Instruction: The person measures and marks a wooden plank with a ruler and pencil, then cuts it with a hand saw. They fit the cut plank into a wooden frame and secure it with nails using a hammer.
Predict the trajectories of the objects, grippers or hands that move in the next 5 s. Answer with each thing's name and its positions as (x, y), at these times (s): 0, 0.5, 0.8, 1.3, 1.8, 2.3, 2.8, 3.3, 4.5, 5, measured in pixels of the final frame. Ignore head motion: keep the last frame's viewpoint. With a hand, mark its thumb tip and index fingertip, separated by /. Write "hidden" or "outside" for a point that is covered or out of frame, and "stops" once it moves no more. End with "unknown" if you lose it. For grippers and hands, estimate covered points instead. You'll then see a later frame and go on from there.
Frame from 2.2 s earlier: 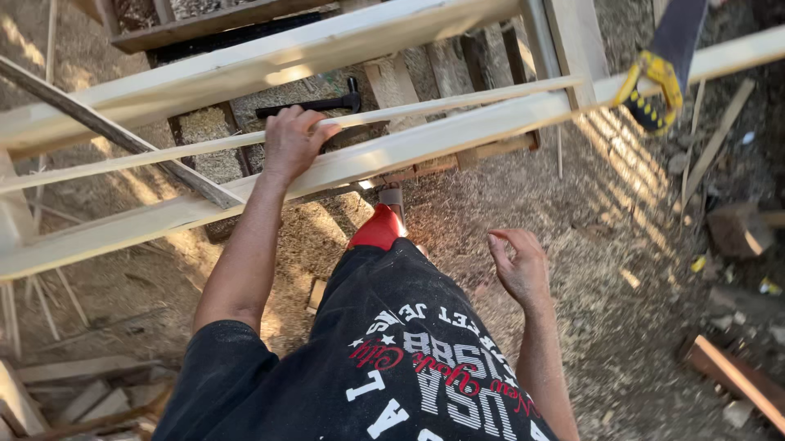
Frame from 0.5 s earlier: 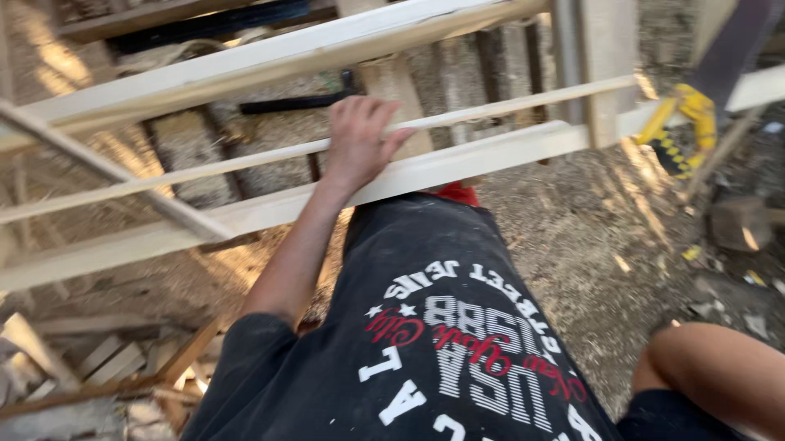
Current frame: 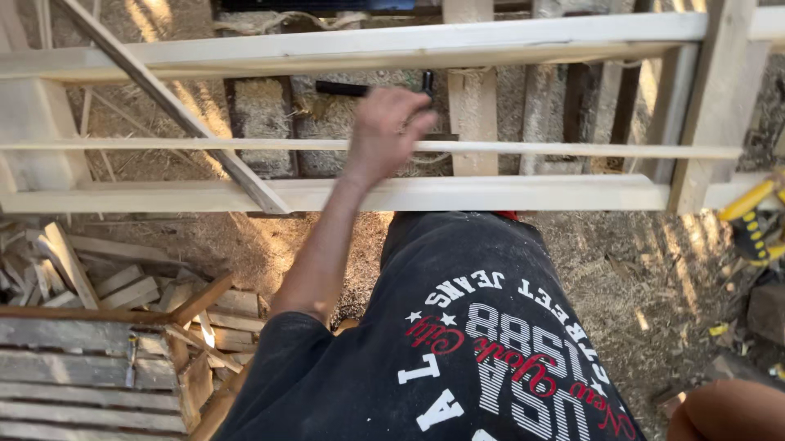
metal try square ruler with dark handle: (435, 137) (435, 137) (419, 172) (464, 96) outside outside outside outside outside outside
black pencil: hidden outside (681, 292) (600, 264) (672, 314) (727, 303) (778, 299) (726, 258) (731, 249) (737, 263)
left hand: (435, 113)/(427, 99) (392, 113)/(387, 119) (409, 163)/(408, 157) (456, 117)/(435, 117) (704, 249)/(681, 229) (672, 169)/(671, 144) (663, 177)/(668, 156) (684, 169)/(689, 153) (662, 170)/(658, 158) (686, 172)/(683, 158)

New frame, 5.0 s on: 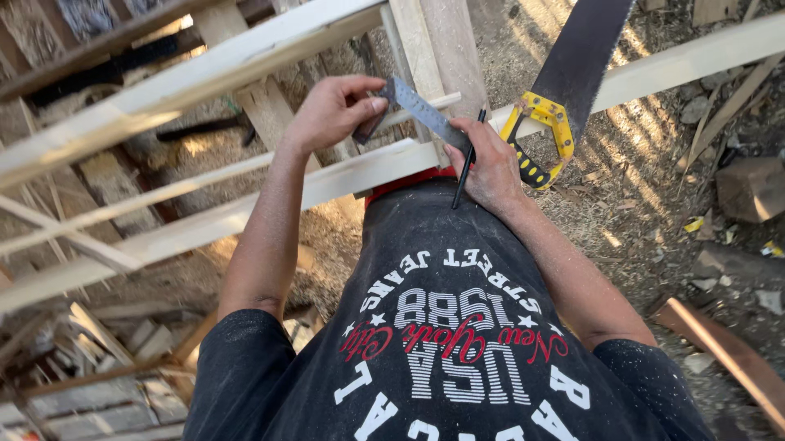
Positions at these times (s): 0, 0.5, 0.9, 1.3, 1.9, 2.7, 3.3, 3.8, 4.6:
long thin wooden strip: (184, 187) (184, 187) (289, 87) (297, 66) stops
metal try square ruler with dark handle: (420, 109) (453, 94) (584, 160) (507, 97) (546, 14) (532, 79) (530, 80) (540, 72) (509, 94)
black pencil: (467, 165) (446, 170) (528, 231) (481, 200) (491, 140) (445, 82) (446, 84) (446, 82) (486, 144)
left hand: (382, 102)/(388, 86) (414, 41)/(430, 35) (409, 55)/(415, 43) (448, 49)/(500, 12) outside/(465, 9) (498, 28)/(482, 27) (501, 28)/(489, 27) (509, 22)/(496, 22) (451, 89)/(458, 112)
right hand: (450, 148)/(456, 122) (442, 150)/(473, 130) (524, 202)/(562, 208) (471, 178)/(498, 155) (479, 100)/(497, 91) (449, 59)/(453, 66) (450, 60)/(455, 66) (449, 57)/(456, 64) (475, 121)/(525, 83)

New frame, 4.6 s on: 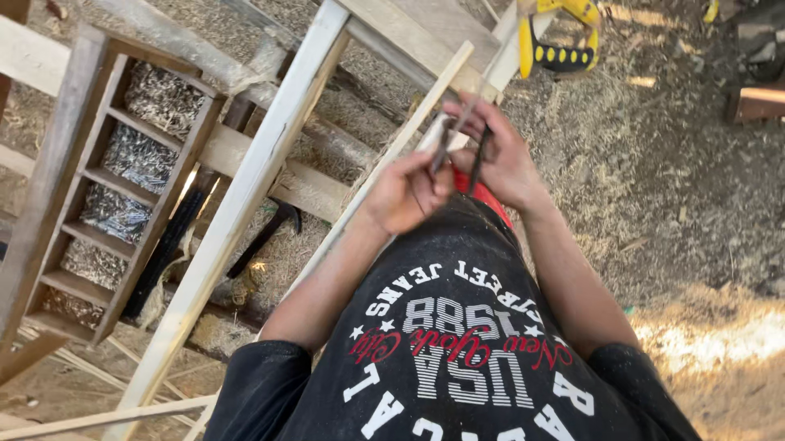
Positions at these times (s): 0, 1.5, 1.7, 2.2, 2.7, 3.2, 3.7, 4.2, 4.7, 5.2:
long thin wooden strip: (319, 255) (330, 311) (349, 274) (397, 391) (380, 390) (347, 357) (336, 386) stops
metal try square ruler with dark handle: (464, 116) outside outside outside (406, 24) (433, 13) (438, 45) (438, 107) (436, 109) (446, 99)
black pencil: (480, 159) (542, 33) (527, 13) (483, 11) (488, 53) (501, 78) (499, 108) (499, 156) stops
left hand: (424, 148)/(442, 157) (421, 146)/(437, 142) (415, 143)/(416, 140) (422, 317)/(424, 285) (409, 246)/(403, 236) (368, 219)/(365, 209) (366, 219)/(370, 208) (467, 161)/(467, 152) (464, 166)/(467, 158) (448, 183)/(438, 176)
right hand: (458, 153)/(467, 101) (507, 44)/(496, 36) (502, 26)/(488, 19) (472, 33)/(458, 26) (476, 75)/(462, 68) (482, 91)/(473, 80) (477, 121)/(471, 112) (485, 161)/(472, 148) (489, 172)/(472, 156) (486, 173)/(467, 150)

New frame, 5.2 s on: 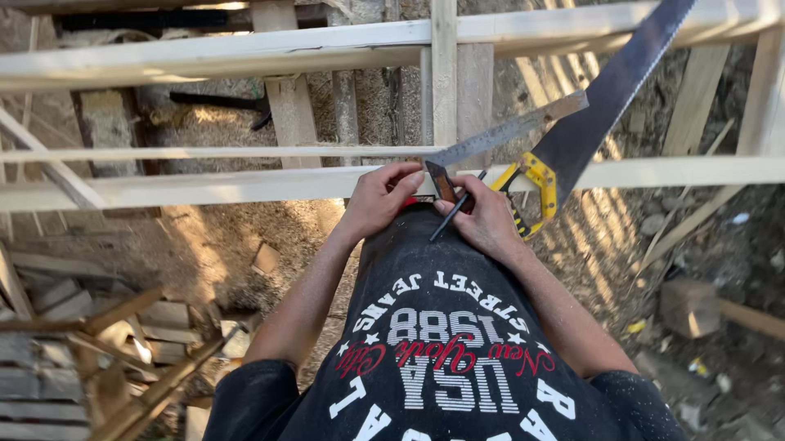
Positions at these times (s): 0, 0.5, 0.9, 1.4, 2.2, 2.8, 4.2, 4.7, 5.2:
long thin wooden strip: (172, 153) (172, 153) (172, 153) (172, 153) (172, 153) (172, 153) (172, 153) (172, 153) (191, 14)
metal try square ruler with dark handle: (488, 138) (432, 117) (433, 104) (471, 109) (480, 102) (488, 114) (510, 81) (481, 103) (477, 105)
black pencil: (454, 211) (474, 245) (520, 173) (472, 167) (482, 164) (486, 161) (469, 113) (491, 128) (508, 127)
left hand: (417, 177)/(418, 166) (434, 71)/(448, 71) (486, 79)/(493, 78) (511, 75)/(512, 70) (514, 75)/(516, 73) (517, 81)/(526, 74) (533, 74)/(535, 65) (531, 72)/(532, 63) (528, 75)/(526, 69)
right hand: (441, 205)/(452, 180) (460, 198)/(461, 183) (527, 136)/(526, 125) (471, 150)/(507, 130) (485, 146)/(520, 129) (488, 144)/(522, 126) (480, 89)/(506, 76) (513, 97)/(536, 88) (520, 99)/(538, 88)

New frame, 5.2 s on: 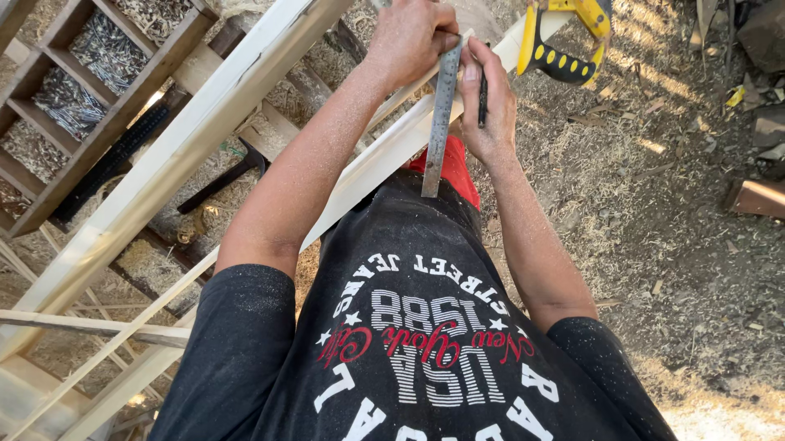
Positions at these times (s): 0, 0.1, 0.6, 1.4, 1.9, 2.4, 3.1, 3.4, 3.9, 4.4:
long thin wooden strip: (206, 262) (205, 260) (194, 278) (194, 278) (194, 278) (194, 278) (194, 278) (194, 278) (194, 278) (158, 256)
metal try square ruler with dark handle: (442, 108) (441, 105) (442, 105) (449, 80) (454, 61) (376, 102) outside outside outside outside
black pencil: (482, 96) (482, 93) (468, 119) (438, 124) (442, 114) (495, 134) hidden hidden hidden hidden
hand saw with yellow handle: (567, 27) (567, 27) (567, 27) (567, 27) (567, 27) (567, 27) (567, 27) (567, 27) (567, 27) outside
left hand: (455, 37)/(449, 34) (453, 40)/(448, 35) (454, 38)/(447, 33) (461, 34)/(450, 30) (463, 33)/(452, 35) (375, 52)/(371, 50) (24, 139)/(33, 142) outside (190, 142)/(190, 118) (282, 100)/(282, 101)
right hand: (471, 68)/(475, 41) (471, 69)/(475, 43) (460, 92)/(464, 75) (431, 106)/(434, 97) (436, 95)/(442, 78) (468, 121)/(471, 105) (536, 156)/(534, 138) (556, 188)/(568, 171) (463, 247)/(493, 234) (413, 118)/(417, 71)

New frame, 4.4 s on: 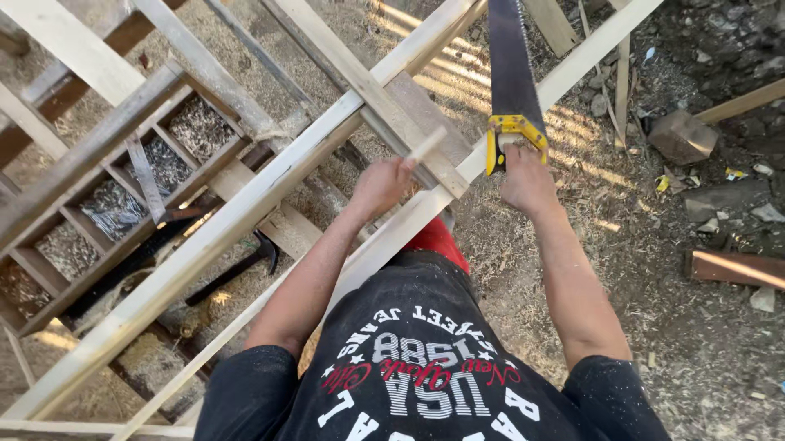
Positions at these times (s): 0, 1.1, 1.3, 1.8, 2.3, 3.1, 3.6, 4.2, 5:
long thin wooden strip: (264, 300) (257, 226) (261, 221) (449, 39) (453, 31) (440, 24) (259, 264) (236, 255) (428, 41)
hand saw with yellow handle: (513, 76) (441, 107) (441, 115) (440, 113) (439, 97) (437, 122) (452, 160) (428, 119) (419, 89)
left hand: (409, 164)/(401, 169) (425, 52)/(414, 89) (428, 48)/(417, 82) (432, 46)/(418, 76) (432, 46)/(416, 68) (421, 35)/(399, 57) (433, 60)/(425, 76) (410, 23)/(405, 53) (410, 50)/(398, 76)
right hand: (505, 182)/(509, 148) (449, 188)/(454, 167) (446, 196)/(451, 176) (441, 176)/(441, 164) (432, 179)/(431, 178) (436, 200)/(449, 175) (453, 234)/(449, 240) (440, 214)/(438, 220) (417, 147)/(423, 144)

